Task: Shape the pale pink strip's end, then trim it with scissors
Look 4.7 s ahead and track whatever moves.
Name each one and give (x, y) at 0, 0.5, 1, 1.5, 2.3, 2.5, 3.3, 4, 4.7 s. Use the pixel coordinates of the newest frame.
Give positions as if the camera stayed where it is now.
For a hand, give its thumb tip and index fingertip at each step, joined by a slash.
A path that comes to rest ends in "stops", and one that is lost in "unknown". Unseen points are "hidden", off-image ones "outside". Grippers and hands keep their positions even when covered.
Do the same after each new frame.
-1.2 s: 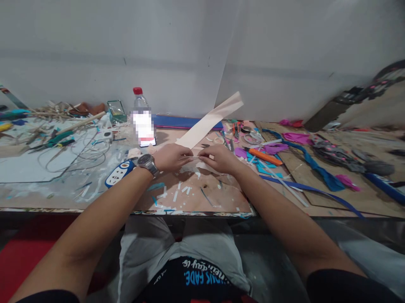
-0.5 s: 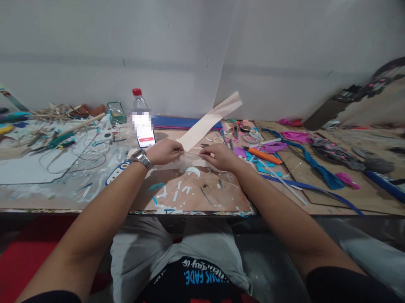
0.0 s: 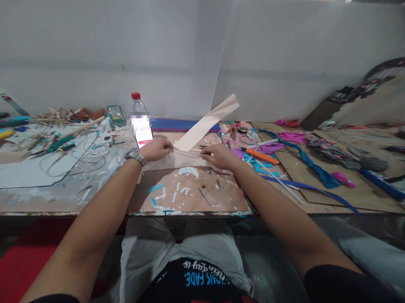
pale pink paper strip: (178, 160) (179, 160) (191, 164) stops
left hand: (169, 150)/(172, 151) (163, 147)/(164, 148) (191, 161)/(187, 156) (185, 159)/(182, 162) (188, 162)/(186, 163) (187, 163)/(187, 164) (191, 162)/(189, 166) (190, 164)/(190, 166) (185, 163)/(185, 166)
right hand: (202, 156)/(201, 157) (204, 155)/(202, 156) (196, 160)/(195, 162) (200, 153)/(200, 159) (194, 163)/(194, 164) (194, 162)/(194, 164) (193, 163)/(195, 165) (197, 162)/(197, 165) (198, 162)/(197, 163)

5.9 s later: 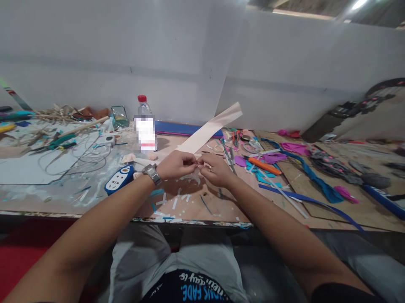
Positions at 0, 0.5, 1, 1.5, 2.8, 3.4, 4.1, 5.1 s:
left hand: (197, 166)/(195, 170) (195, 167)/(195, 168) (194, 168)/(190, 172) (196, 169)/(190, 173) (187, 167)/(189, 173) (192, 166)/(188, 172) stops

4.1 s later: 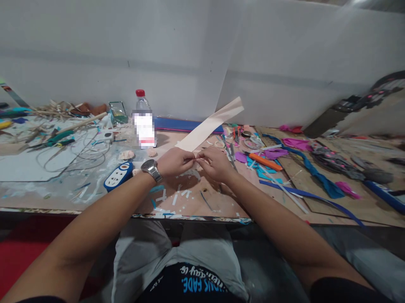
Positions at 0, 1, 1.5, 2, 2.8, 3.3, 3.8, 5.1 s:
pale pink paper strip: (196, 165) (198, 163) (196, 167) (194, 168) (194, 166) (199, 164) (196, 164) (190, 171)
left hand: (195, 161)/(192, 165) (195, 162)/(191, 166) (192, 164)/(188, 170) (188, 167)/(189, 173) (192, 164)/(189, 172) (195, 161)/(189, 165) (194, 163)/(188, 170) (192, 171)/(193, 177)

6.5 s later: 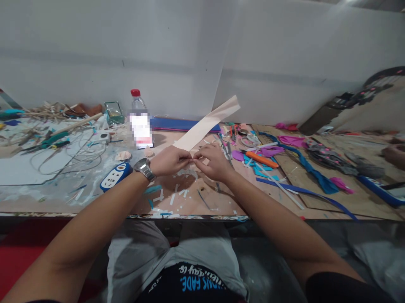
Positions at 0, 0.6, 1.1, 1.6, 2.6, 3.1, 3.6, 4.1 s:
pale pink paper strip: (192, 163) (195, 163) (191, 167) (191, 168) (181, 169) (179, 170) (181, 169) (193, 164)

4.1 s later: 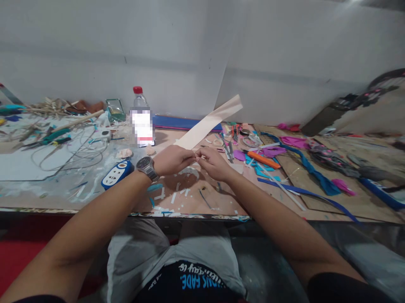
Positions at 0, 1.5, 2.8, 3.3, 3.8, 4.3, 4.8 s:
pale pink paper strip: (195, 163) (195, 161) (181, 168) (194, 163) stops
left hand: (196, 160)/(192, 163) (192, 160)/(189, 166) (195, 158)/(190, 166) (194, 161)/(189, 166) (195, 158)/(190, 161) (197, 161)/(191, 165) (194, 169)/(190, 167)

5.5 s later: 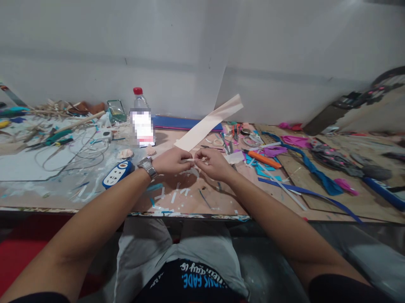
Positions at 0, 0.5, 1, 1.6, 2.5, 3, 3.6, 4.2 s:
pale pink paper strip: (192, 162) (193, 161) (192, 161) (192, 161) (190, 165) (183, 170) stops

